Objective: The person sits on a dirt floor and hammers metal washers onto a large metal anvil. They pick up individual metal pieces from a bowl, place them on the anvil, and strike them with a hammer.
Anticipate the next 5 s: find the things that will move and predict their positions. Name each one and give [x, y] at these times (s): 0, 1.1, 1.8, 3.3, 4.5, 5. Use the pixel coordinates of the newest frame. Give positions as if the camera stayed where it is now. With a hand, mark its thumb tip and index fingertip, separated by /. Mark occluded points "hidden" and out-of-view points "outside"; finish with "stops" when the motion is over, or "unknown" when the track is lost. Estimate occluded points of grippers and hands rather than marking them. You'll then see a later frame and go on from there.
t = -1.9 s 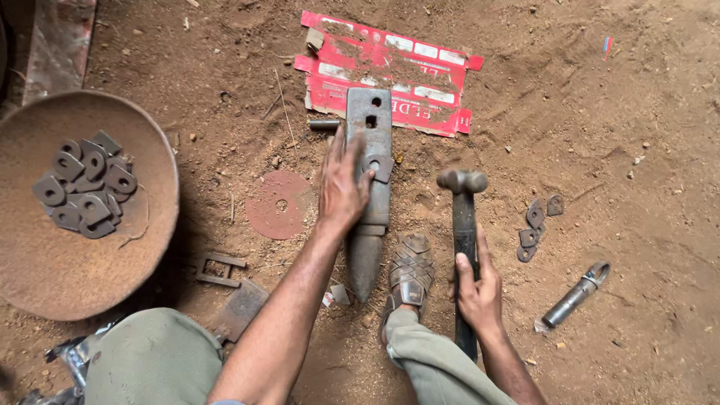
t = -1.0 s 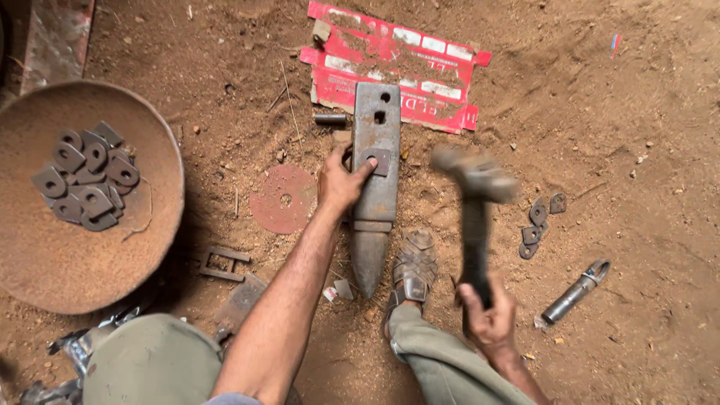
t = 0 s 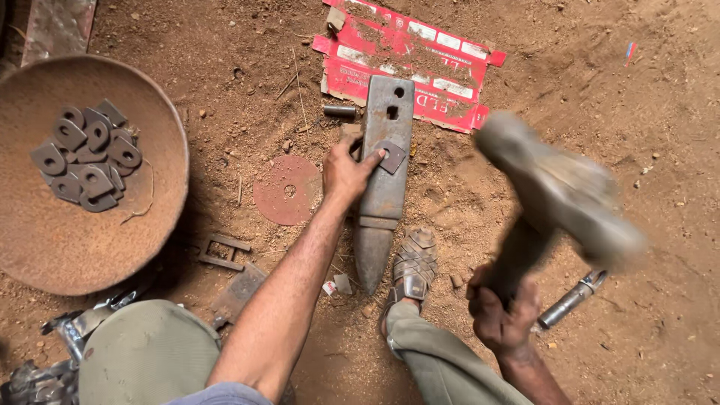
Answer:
ball-peen hammer: [529, 236] [485, 211] [452, 211] [428, 201] [479, 207] [468, 213]
left hand: [382, 157]/[360, 138] [384, 160]/[356, 134] [399, 175]/[380, 143] [385, 169]/[355, 139] [384, 169]/[349, 144] [387, 174]/[354, 145]
right hand: [487, 290]/[482, 281] [474, 271]/[473, 272] [452, 265]/[461, 232] [445, 248]/[459, 210] [469, 269]/[501, 229] [461, 257]/[486, 222]

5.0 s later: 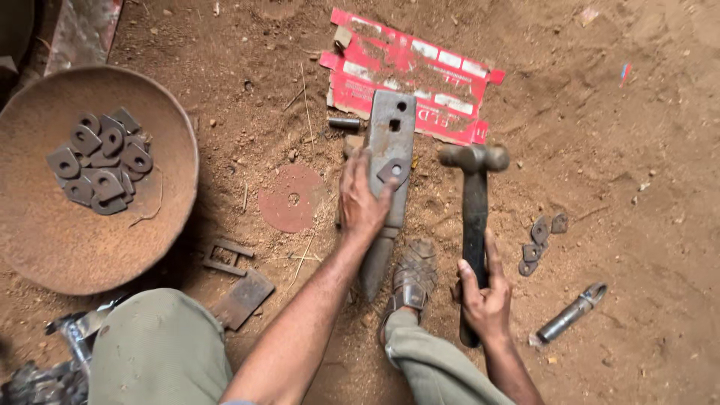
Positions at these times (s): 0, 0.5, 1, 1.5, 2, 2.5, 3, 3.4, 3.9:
ball-peen hammer: [474, 219] [444, 252] [440, 245] [460, 240] [496, 218] [466, 249] [521, 257] [521, 257] [416, 245]
flat metal washer tab: [394, 173] [383, 162] [385, 171] [387, 168] [386, 166] [379, 162] [451, 258] [531, 223] hidden
left hand: [393, 180]/[361, 150] [380, 160]/[378, 158] [383, 190]/[367, 159] [381, 173]/[356, 155] [382, 173]/[353, 152] [395, 172]/[377, 143] [433, 243]/[431, 234] [261, 165]/[256, 159] [102, 172]/[82, 156]
right hand: [465, 264]/[490, 229] [440, 286]/[463, 263] [437, 292]/[462, 279] [450, 289]/[450, 286] [471, 277]/[466, 283] [463, 287]/[483, 280] [458, 253]/[450, 246] [494, 280]/[503, 272] [445, 262]/[464, 256]

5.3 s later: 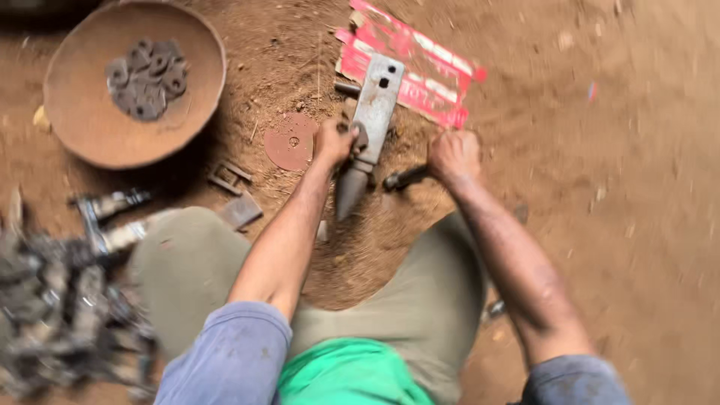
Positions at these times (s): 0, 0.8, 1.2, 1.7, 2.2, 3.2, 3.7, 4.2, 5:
ball-peen hammer: [413, 175] [428, 185] [414, 195] [428, 135] [463, 113] [461, 172] [448, 134] [436, 167] [439, 145]
flat metal washer tab: [359, 135] [357, 133] [366, 129] [375, 129] [374, 129] [372, 140] [371, 140] [369, 129] [367, 127]
left hand: [358, 133]/[353, 126] [360, 139]/[341, 127] [366, 138]/[357, 116] [374, 141]/[367, 120] [371, 142]/[365, 122] [368, 143]/[350, 137] [369, 142]/[354, 136] [365, 129]/[352, 116] [366, 130]/[346, 123]
right hand: [435, 154]/[445, 159] [431, 171]/[445, 177] [431, 215]/[433, 203] [416, 204]/[420, 199] [432, 196]/[427, 192] [420, 225]/[419, 219] [422, 198]/[419, 195] [428, 196]/[427, 208] [412, 200]/[414, 192]

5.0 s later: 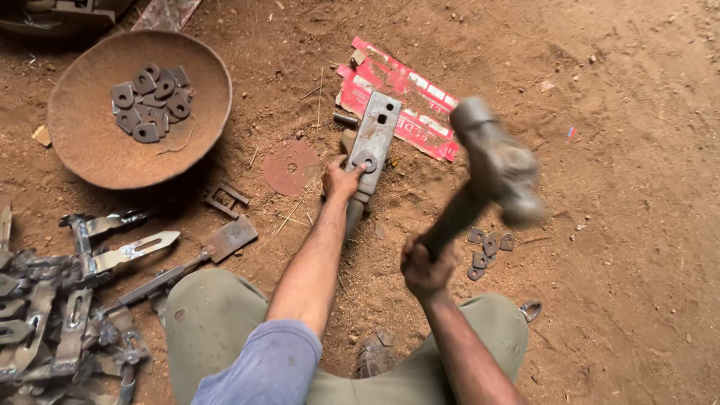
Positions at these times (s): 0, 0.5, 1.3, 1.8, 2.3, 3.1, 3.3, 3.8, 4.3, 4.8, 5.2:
ball-peen hammer: [467, 202] [435, 220] [403, 190] [451, 224] [451, 215] [470, 207] [515, 169] [461, 195] [437, 149] [475, 187] [399, 169]
flat metal washer tab: [366, 162] [365, 158] [371, 159] [363, 150] [348, 158] [367, 158] [367, 158] [368, 162] [372, 169] stops
left hand: [365, 165]/[345, 156] [368, 167]/[355, 143] [372, 165]/[350, 148] [372, 174]/[361, 144] [355, 165]/[360, 152] [360, 162]/[353, 148] [369, 157]/[368, 146] [370, 161]/[353, 149] [370, 168]/[353, 154] [369, 174]/[345, 155] [369, 172]/[347, 159]
right hand: [415, 242]/[416, 234] [425, 249]/[421, 267] [399, 228]/[404, 236] [458, 235]/[450, 222] [474, 199]/[471, 200] [497, 250]/[513, 232] [526, 259]/[551, 236] [430, 227]/[470, 204] [425, 177]/[450, 140] [436, 224]/[489, 202] [396, 196]/[415, 155]

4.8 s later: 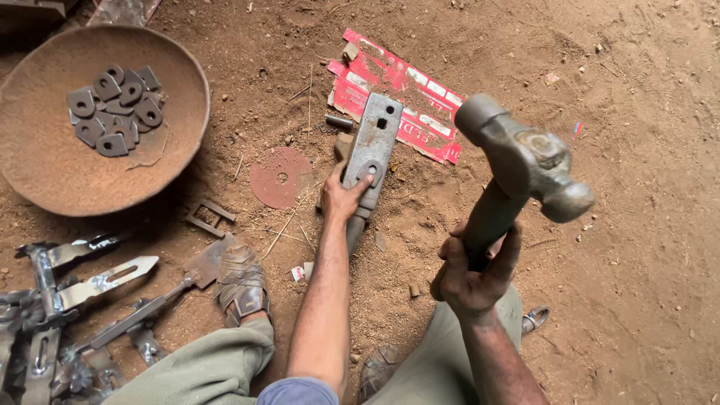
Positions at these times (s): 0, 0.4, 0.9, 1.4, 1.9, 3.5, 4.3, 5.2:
ball-peen hammer: [498, 205] [409, 181] [438, 226] [419, 187] [395, 194] [400, 265] [394, 259] [461, 230]
flat metal washer tab: [370, 173] [369, 167] [365, 165] [369, 161] [366, 165] [489, 222] stops
flat metal washer tab: hidden hidden hidden hidden hidden hidden [273, 123] [373, 167]
left hand: [371, 178]/[344, 157] [370, 175]/[346, 160] [362, 163]/[348, 133] [366, 170]/[346, 160] [366, 174]/[341, 157] [88, 59]/[72, 41] [265, 131]/[268, 117] [364, 173]/[366, 162]
right hand: [455, 243]/[517, 224] [407, 208]/[428, 166] [426, 246]/[457, 208] [405, 213]/[427, 178] [389, 212]/[404, 166] [391, 269]/[405, 241] [387, 278]/[407, 257] [423, 259]/[443, 253]

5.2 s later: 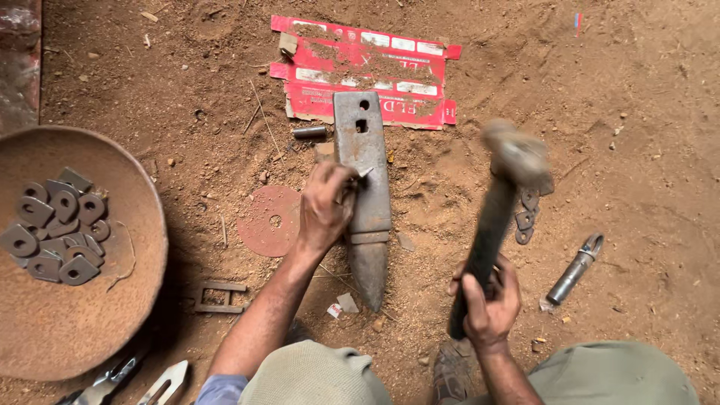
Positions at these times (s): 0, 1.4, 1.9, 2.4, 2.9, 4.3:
ball-peen hammer: [492, 225] [495, 257] [441, 229] [475, 236] [569, 276] [449, 240]
flat metal washer tab: [362, 174] [365, 197] [362, 182] stops
left hand: [355, 184]/[353, 173] [360, 202]/[347, 162] [364, 198]/[348, 174] [365, 205]/[350, 167] [367, 196]/[328, 168] [362, 194]/[326, 157]
right hand: [463, 275]/[480, 255] [469, 292]/[467, 275] [427, 256]/[434, 239] [456, 278]/[454, 251] [474, 294]/[502, 242] [448, 266]/[444, 261]

